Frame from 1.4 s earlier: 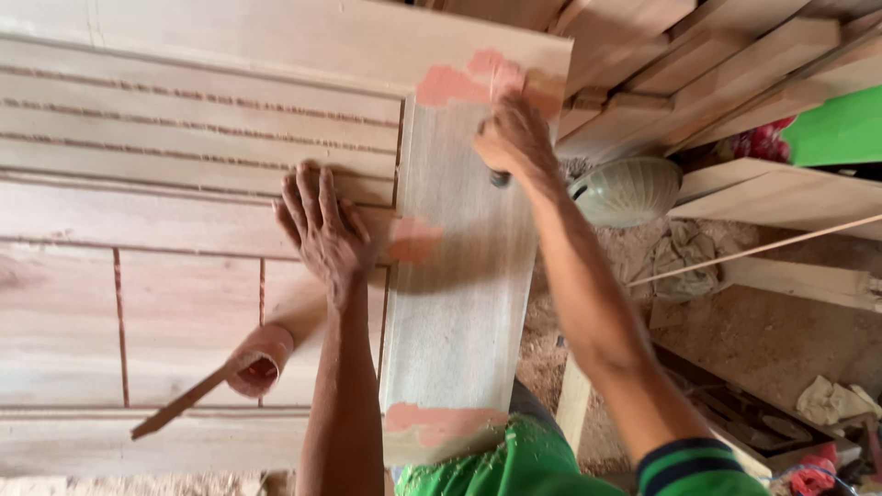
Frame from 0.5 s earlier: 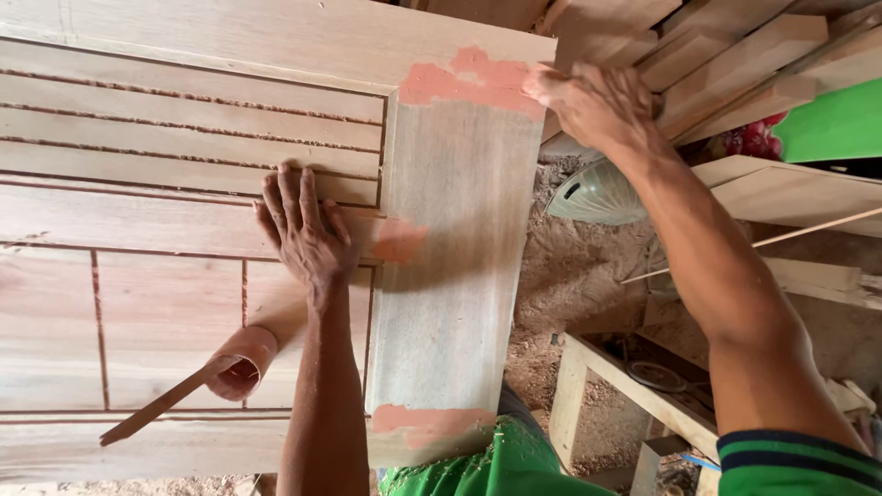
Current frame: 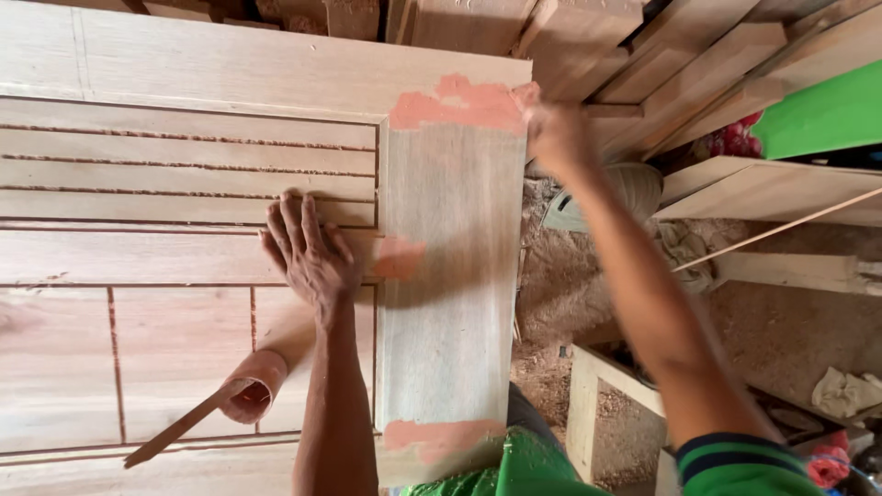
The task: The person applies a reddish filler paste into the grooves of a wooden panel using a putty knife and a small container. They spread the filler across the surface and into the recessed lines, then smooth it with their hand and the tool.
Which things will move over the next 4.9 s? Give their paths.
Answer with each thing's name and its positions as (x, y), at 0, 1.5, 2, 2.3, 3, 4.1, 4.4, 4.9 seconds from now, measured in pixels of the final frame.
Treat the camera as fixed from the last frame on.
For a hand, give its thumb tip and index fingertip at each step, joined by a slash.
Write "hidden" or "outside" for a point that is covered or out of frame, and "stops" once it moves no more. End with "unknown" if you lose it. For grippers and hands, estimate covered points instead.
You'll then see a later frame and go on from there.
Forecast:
putty knife: (532, 110) (552, 471) outside outside outside outside outside outside
small filler cup with stirring stick: (254, 387) (254, 387) (254, 387) (264, 384) outside outside outside (41, 396)
left hand: (327, 221)/(303, 193) (367, 247)/(352, 220) (317, 446)/(315, 438) (306, 384)/(268, 354) (159, 486)/(96, 476) (118, 463)/(40, 479) (117, 456)/(25, 474) (104, 378)/outside
right hand: (535, 126)/(528, 129) (551, 468)/(540, 460) outside outside outside outside outside outside

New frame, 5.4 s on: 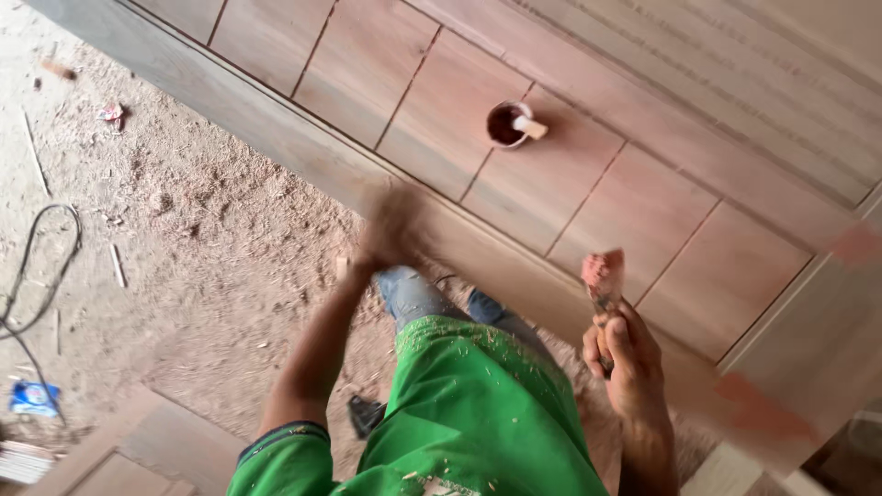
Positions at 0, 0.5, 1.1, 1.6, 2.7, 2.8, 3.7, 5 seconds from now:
putty knife: (605, 303) (420, 215) (434, 214) (436, 219) (419, 255) (427, 219) (508, 275) (616, 3)
left hand: (417, 200)/(389, 162) (329, 155)/(364, 179) (334, 156)/(366, 181) (332, 155)/(367, 179) (335, 159)/(377, 182) (335, 159)/(377, 179) (272, 161)/(283, 162) outside
right hand: (612, 319)/(592, 309) (419, 231)/(422, 202) (436, 216)/(429, 198) (436, 217)/(434, 198) (418, 251)/(423, 242) (419, 227)/(426, 224) (527, 269)/(506, 268) outside

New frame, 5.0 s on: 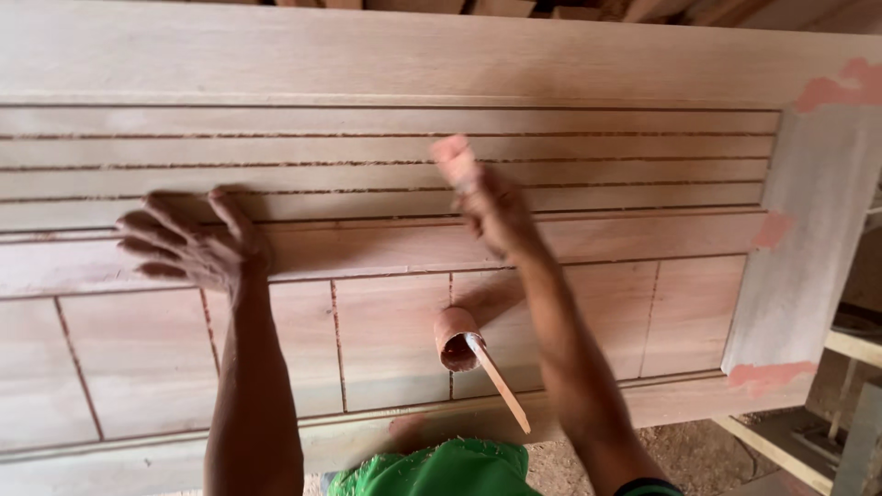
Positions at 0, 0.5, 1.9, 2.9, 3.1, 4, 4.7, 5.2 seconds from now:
putty knife: (467, 183) (604, 44) (616, 33) (630, 85) (616, 174) (289, 375) (131, 316) (158, 268)
left hand: (212, 182)/(127, 193) (213, 183)/(129, 189) (212, 183)/(138, 190) (207, 177)/(125, 185) (209, 180)/(127, 188) outside outside outside
right hand: (478, 166)/(458, 171) (586, 46)/(584, 18) (620, 35)/(605, 22) (590, 84)/(596, 74) (612, 180)/(604, 170) (286, 364)/(282, 349) (107, 315)/(129, 274) (150, 274)/(149, 266)

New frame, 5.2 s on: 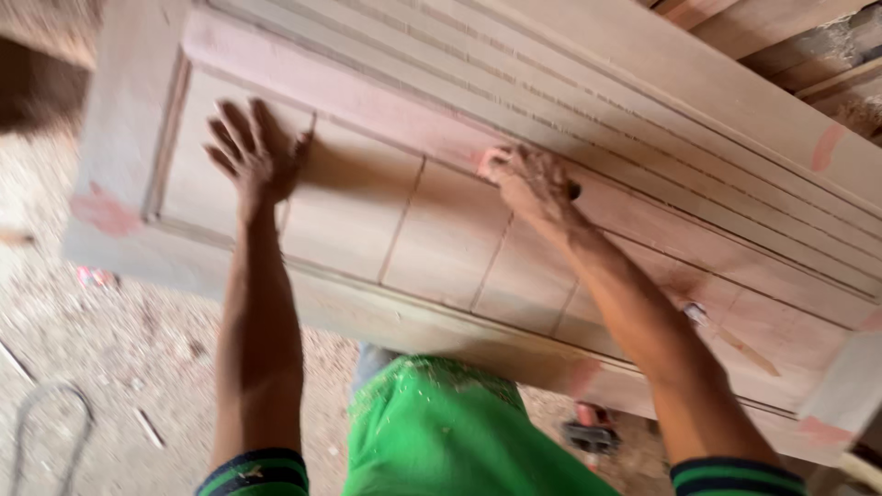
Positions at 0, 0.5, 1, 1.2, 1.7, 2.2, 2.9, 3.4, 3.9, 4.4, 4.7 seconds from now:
putty knife: (510, 169) (604, 212) (593, 390) (619, 416) (600, 448) (616, 373) (351, 334) (301, 324) (138, 26) (164, 13) (219, 38)
small filler cup with stirring stick: (692, 314) (692, 314) (692, 314) (692, 314) (641, 291) (165, 151) stops
left hand: (316, 118)/(243, 78) (312, 293)/(245, 301) (500, 319)/(492, 309) (614, 328)/(620, 300) (654, 306)/(663, 273) (335, 249)/(301, 223) (210, 416)/(221, 422) (63, 282)/(74, 268) (65, 135)/(91, 152) (91, 148)/(101, 159) (88, 147)/(101, 160)
right hand: (504, 171)/(497, 165) (602, 213)/(599, 206) (588, 386)/(584, 359) (615, 408)/(619, 380) (602, 441)/(606, 417) (608, 372)/(614, 337) (342, 348)/(336, 306) (302, 303)/(300, 325) (99, 8)/outside outside/(171, 4) (226, 54)/(217, 32)

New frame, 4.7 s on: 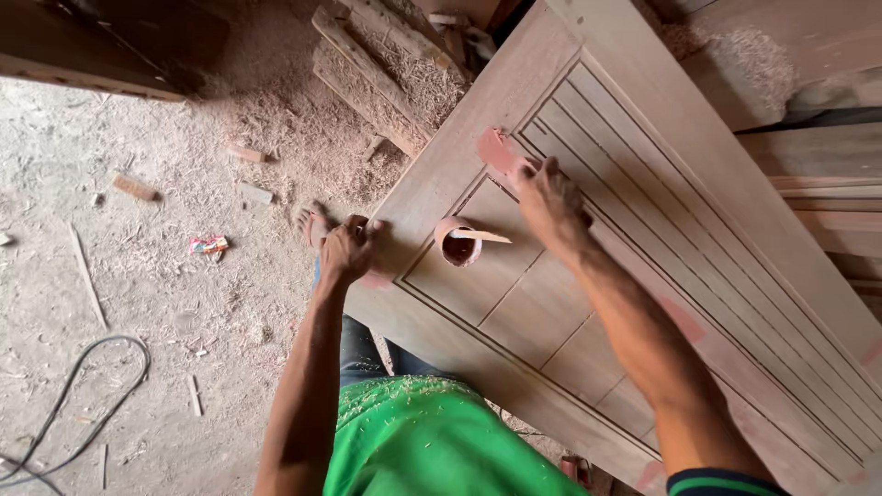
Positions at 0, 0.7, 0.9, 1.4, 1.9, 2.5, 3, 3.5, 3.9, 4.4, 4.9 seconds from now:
putty knife: (524, 168) (516, 148) (517, 139) (504, 152) (507, 161) (506, 138) (529, 145) (549, 64) (537, 77) (508, 76) (514, 74)
left hand: (384, 213)/(370, 214) (379, 217)/(371, 214) (387, 210)/(369, 212) (386, 212)/(368, 213) (380, 213)/(368, 213) (385, 216)/(372, 211) (430, 122)/(404, 90) (500, 41)/(466, 2) (483, 62)/(452, 35) (478, 70)/(449, 45) (474, 75)/(449, 51)
right hand: (525, 183)/(522, 162) (499, 144)/(503, 132) (495, 144)/(513, 144) (492, 139)/(491, 131) (479, 147)/(482, 141) (484, 142)/(489, 139) (516, 120)/(518, 99) (561, 9)/outside (533, 50)/(553, 30) (494, 70)/(553, 8) (506, 64)/(541, 22)

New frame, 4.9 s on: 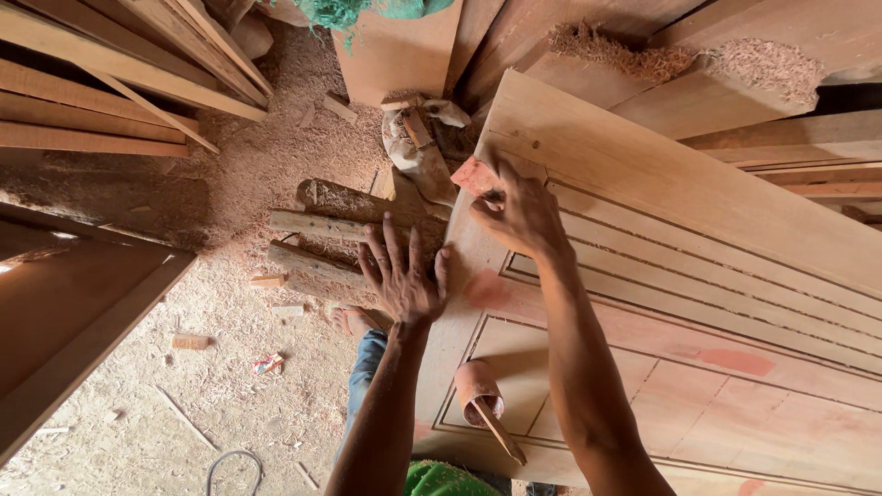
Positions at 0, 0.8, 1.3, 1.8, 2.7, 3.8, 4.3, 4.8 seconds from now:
putty knife: (487, 190) (547, 283) (524, 292) (524, 292) hidden hidden hidden hidden
left hand: (445, 242)/(413, 214) (443, 249)/(420, 221) (450, 238)/(435, 207) (461, 295)/(448, 244) outside (788, 489)/(777, 475) (838, 473)/(825, 459) outside/(793, 484)
right hand: (474, 205)/(496, 145) (519, 282)/(536, 267) (527, 342)/(557, 310) (581, 493)/(603, 475) outside outside outside outside

